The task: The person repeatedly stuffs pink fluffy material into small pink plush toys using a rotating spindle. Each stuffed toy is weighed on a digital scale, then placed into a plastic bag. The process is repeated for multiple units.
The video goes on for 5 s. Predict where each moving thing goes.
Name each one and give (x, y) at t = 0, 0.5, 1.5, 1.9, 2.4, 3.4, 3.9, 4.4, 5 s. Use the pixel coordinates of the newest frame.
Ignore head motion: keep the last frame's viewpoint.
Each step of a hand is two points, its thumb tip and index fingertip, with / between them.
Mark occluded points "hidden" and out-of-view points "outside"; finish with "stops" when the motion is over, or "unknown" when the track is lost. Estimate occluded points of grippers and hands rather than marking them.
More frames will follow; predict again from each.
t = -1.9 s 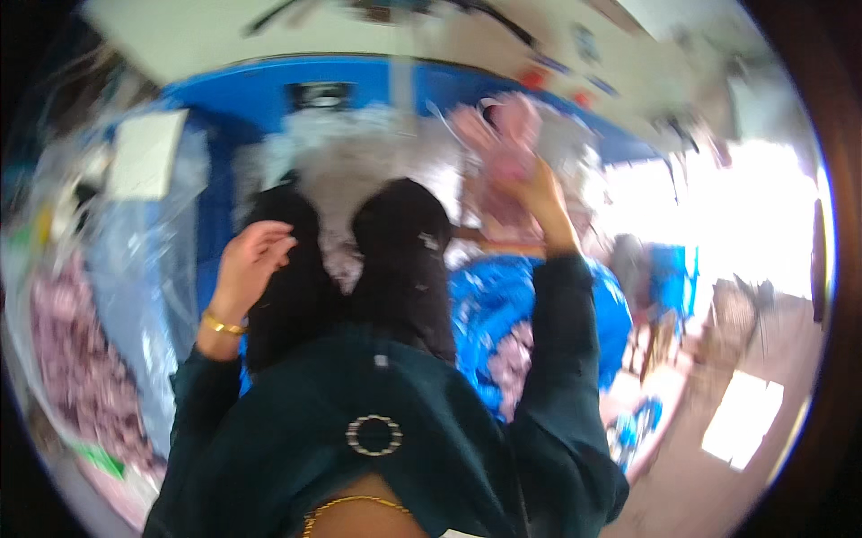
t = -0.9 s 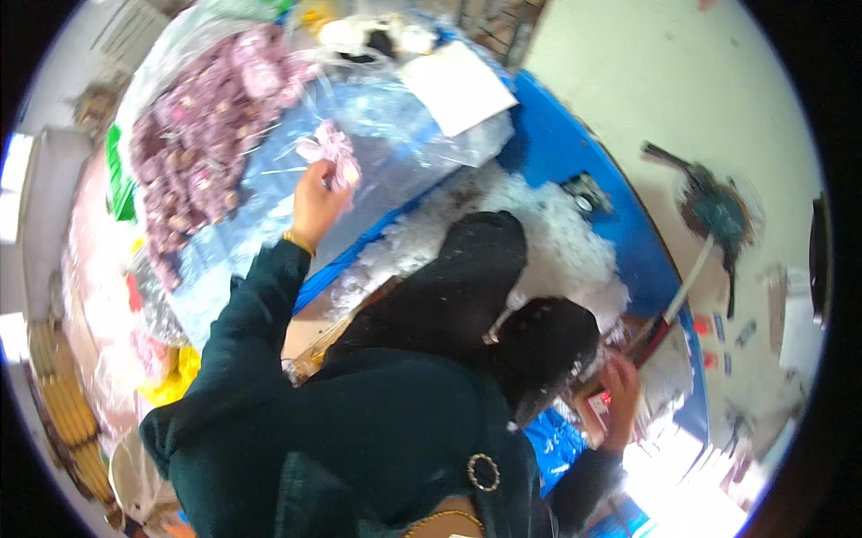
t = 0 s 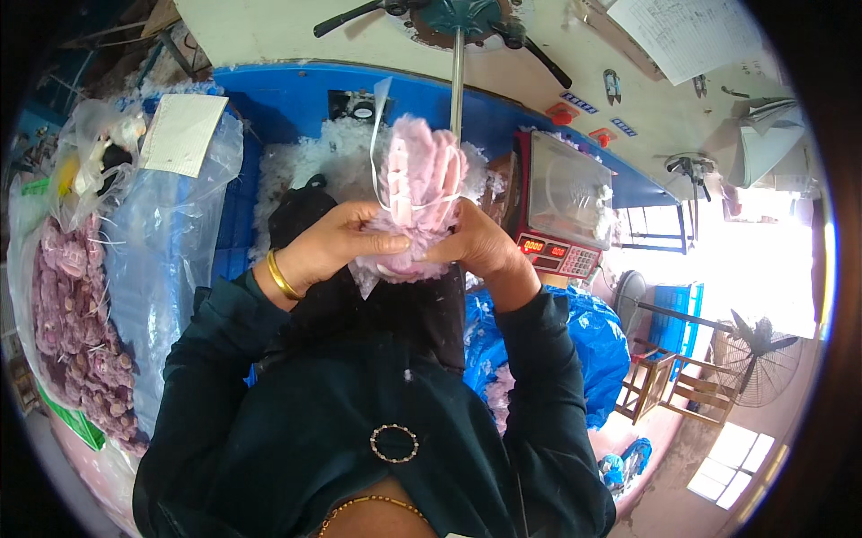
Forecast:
pink plush bunny toy: (416, 222) (443, 173) (454, 139) (459, 112) (447, 133) (437, 122) (438, 122) (429, 105) (422, 111)
left hand: (398, 240)/(413, 221) (421, 156)/(426, 145) (433, 158)/(437, 137) (451, 149)/(441, 119) (430, 172)/(416, 146) (414, 115)/(444, 129) (441, 186)/(428, 164) (437, 126)/(444, 136) (436, 144)/(443, 119)
right hand: (418, 249)/(401, 209) (452, 178)/(466, 161) (462, 106)/(473, 100) (471, 49)/(482, 45) (443, 100)/(468, 85) (442, 107)/(457, 108) (445, 96)/(462, 100) (446, 54)/(464, 67) (442, 83)/(458, 94)

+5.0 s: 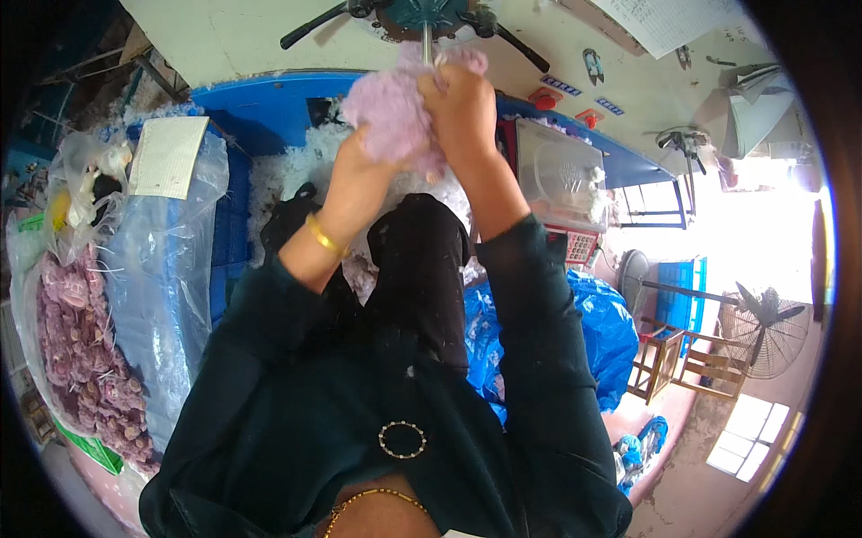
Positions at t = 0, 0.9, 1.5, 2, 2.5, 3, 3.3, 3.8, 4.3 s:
pink plush bunny toy: (397, 112) (408, 136) (400, 129) (442, 165) (428, 121) (449, 130) (424, 146) (556, 179) (564, 186)
left hand: (413, 144)/(419, 117) (427, 168)/(427, 142) (396, 154)/(405, 125) (414, 118)/(456, 130) (454, 157)/(453, 144) (450, 151)/(432, 108) (403, 178)/(401, 148) (298, 210)/(309, 206) (271, 232)/(279, 229)
right hand: (415, 81)/(433, 90) (425, 106)/(444, 118) (418, 99)/(437, 112) (445, 129)/(461, 139) (444, 188)/(444, 106) (449, 142)/(466, 90) (404, 183)/(447, 115) (572, 167)/(579, 173) (581, 166)/(581, 178)

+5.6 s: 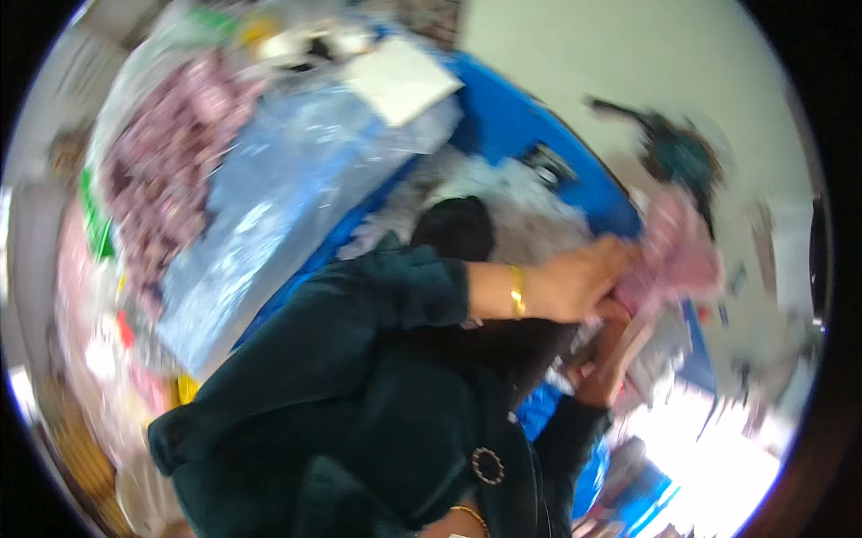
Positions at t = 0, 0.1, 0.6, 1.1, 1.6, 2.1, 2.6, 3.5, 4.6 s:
pink plush bunny toy: (660, 266) (625, 295) hidden hidden hidden hidden hidden hidden hidden
pink plush bunny toy: hidden hidden (177, 211) (535, 247) (548, 315) (579, 299) (623, 257) (622, 249) (623, 271)
left hand: (612, 307)/(624, 247) (575, 274)/(580, 213) (207, 205)/(186, 211) (503, 291)/(516, 234) (547, 287)/(563, 277) (551, 308)/(560, 296) (603, 248)/(610, 238) (610, 246)/(614, 229) (609, 264)/(609, 249)
right hand: (610, 292)/(640, 278) (604, 309)/(640, 294) (606, 416)/(609, 412) (565, 258)/(551, 239) (577, 310)/(553, 273) (554, 329)/(560, 291) (617, 277)/(632, 258) (640, 244)/(649, 231) (649, 249)/(639, 243)

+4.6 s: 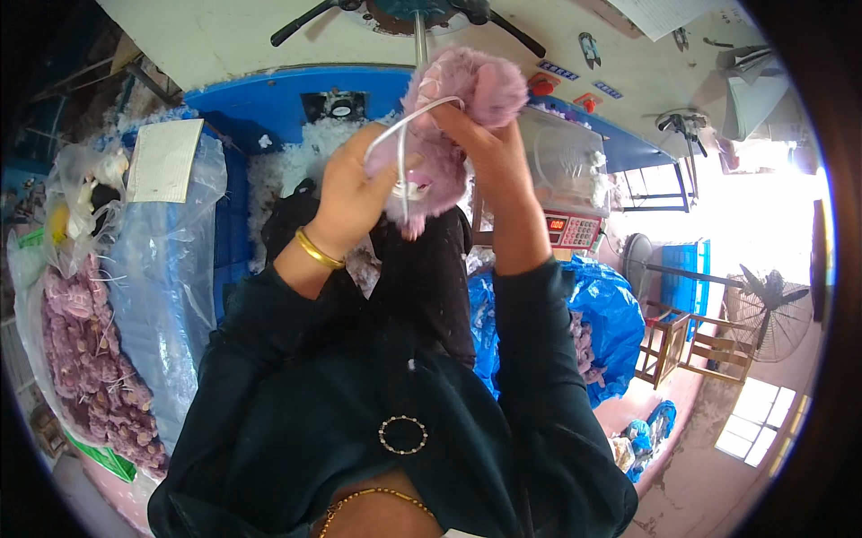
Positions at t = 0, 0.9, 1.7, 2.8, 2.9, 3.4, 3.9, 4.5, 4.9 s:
pink plush bunny toy: (434, 148) (401, 202) (410, 79) (401, 103) (392, 108) (403, 136) (410, 84) (401, 132) (458, 139)
left hand: (410, 155)/(403, 140) (406, 155)/(435, 164) (427, 158)/(409, 136) (413, 134)/(418, 125) (418, 133)/(423, 124) (389, 152)/(415, 130) (419, 141)/(412, 120) (383, 152)/(404, 118) (425, 104)/(461, 115)
right hand: (442, 104)/(434, 107) (407, 230)/(429, 206) (405, 41)/(426, 38) (396, 65)/(434, 67) (398, 67)/(436, 69) (416, 94)/(424, 96) (421, 76)/(428, 69) (416, 106)/(422, 103) (455, 86)/(453, 79)

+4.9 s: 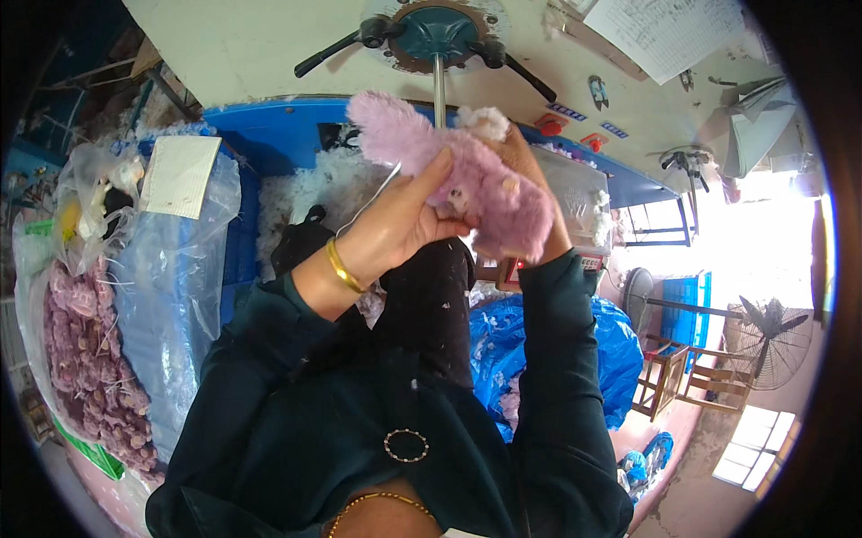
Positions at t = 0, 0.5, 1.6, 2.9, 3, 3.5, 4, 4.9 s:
pink plush bunny toy: (465, 178) (449, 155) (436, 196) (561, 207) (561, 207) (434, 271) hidden hidden
bunch of unstuffed pink plush toys: hidden hidden hidden hidden hidden hidden (123, 427) (128, 359)
left hand: (437, 149)/(470, 159) (464, 199)/(457, 164) (450, 225)/(422, 160) (327, 260)/(334, 259) (332, 262)/(337, 259) (386, 271)/(390, 269) (130, 403)/(123, 432) (141, 384)/(134, 382)
right hand: (465, 131)/(463, 122) (438, 220)/(450, 144) (408, 221)/(442, 154) (616, 211)/(619, 217) (591, 197)/(598, 206) (438, 310)/(441, 251) (515, 273)/(517, 256) (554, 275)/(553, 270)

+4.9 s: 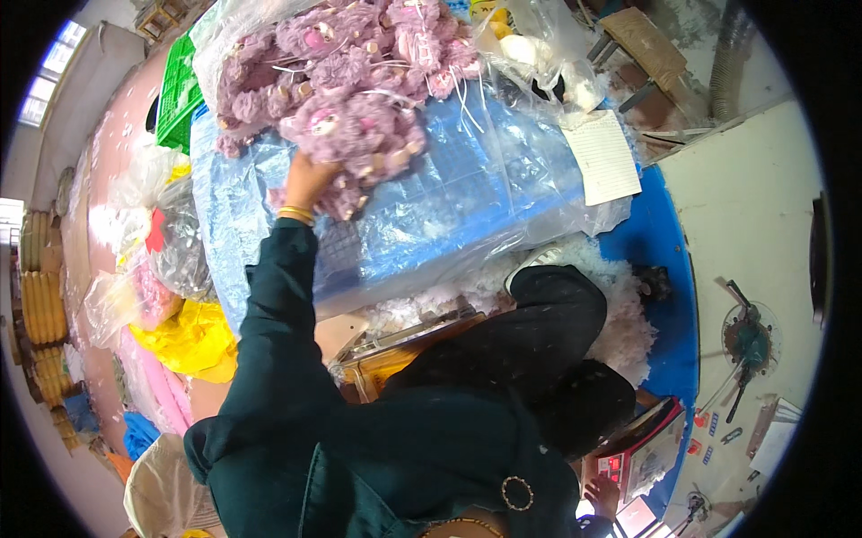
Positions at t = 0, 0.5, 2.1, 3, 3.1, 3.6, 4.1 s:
bunch of unstuffed pink plush toys: (357, 134) (422, 127) stops
pink plush bunny toy: hidden (393, 201) (674, 419) (694, 377) (697, 389) (691, 397) (706, 384)
left hand: (338, 163)/(328, 149) (436, 161)/(404, 154) (661, 415)/(670, 411) (703, 374)/(708, 372) (705, 372)/(705, 374) (689, 387)/(687, 381) (684, 405)/(697, 387)
right hand: (603, 478)/(602, 475) (593, 469)/(594, 464) (653, 427)/(679, 398) (701, 389)/(713, 385) (714, 385)/(724, 385) (714, 387)/(720, 390) (740, 361)/(736, 358)

